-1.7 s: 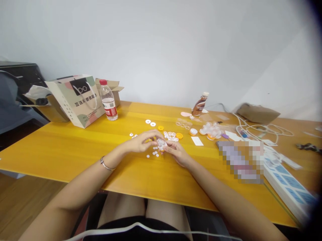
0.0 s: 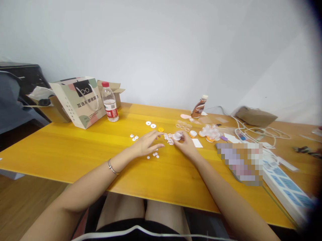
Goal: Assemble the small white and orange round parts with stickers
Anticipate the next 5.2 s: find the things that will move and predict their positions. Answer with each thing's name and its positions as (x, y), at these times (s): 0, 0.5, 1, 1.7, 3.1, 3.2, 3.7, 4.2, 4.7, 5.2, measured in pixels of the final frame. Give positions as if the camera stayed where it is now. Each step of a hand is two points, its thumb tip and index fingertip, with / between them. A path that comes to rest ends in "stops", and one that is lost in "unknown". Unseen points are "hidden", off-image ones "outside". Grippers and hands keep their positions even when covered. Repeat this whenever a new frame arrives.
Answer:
small clear plastic container: (178, 136) (202, 138) stops
white and orange round part: (193, 134) (193, 134) (187, 135) (179, 137) stops
large white disc: (148, 123) (148, 123) (148, 123) (148, 123) (150, 124) (150, 124) (167, 150) (166, 155) (165, 155) (164, 153)
small white disc: (132, 136) (132, 136) (132, 136) (133, 136) (165, 157) (165, 157) (165, 157) hidden hidden hidden
orange disc: (179, 137) (179, 137) (179, 137) (172, 137) stops
left hand: (163, 146)/(165, 135) (160, 147)/(163, 140) (153, 137)/(157, 134) (134, 133)/(134, 133) (148, 126)/(149, 126) (149, 126)/(149, 127) (165, 151)/(164, 151) (168, 158)/(168, 154) (147, 138)/(149, 140) (149, 139)/(150, 141)
right hand: (173, 139)/(175, 135) (197, 140)/(202, 136) (191, 135)/(190, 130) (178, 139)/(175, 135) (178, 140)/(177, 135) (178, 139)/(177, 135) (178, 139)/(178, 136) (178, 140)/(177, 135) (172, 144)/(174, 142) (165, 157)/(164, 152)

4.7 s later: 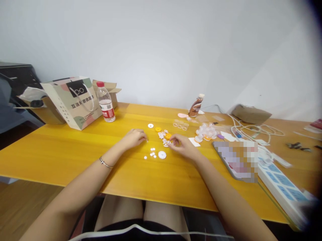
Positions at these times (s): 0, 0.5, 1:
large white disc: (162, 155) (161, 153) (161, 147)
left hand: (144, 138)/(146, 140) (146, 139)/(147, 141) (157, 145)/(157, 145)
right hand: (169, 144)/(171, 141) (162, 157)/(161, 152) (158, 150)/(158, 146)

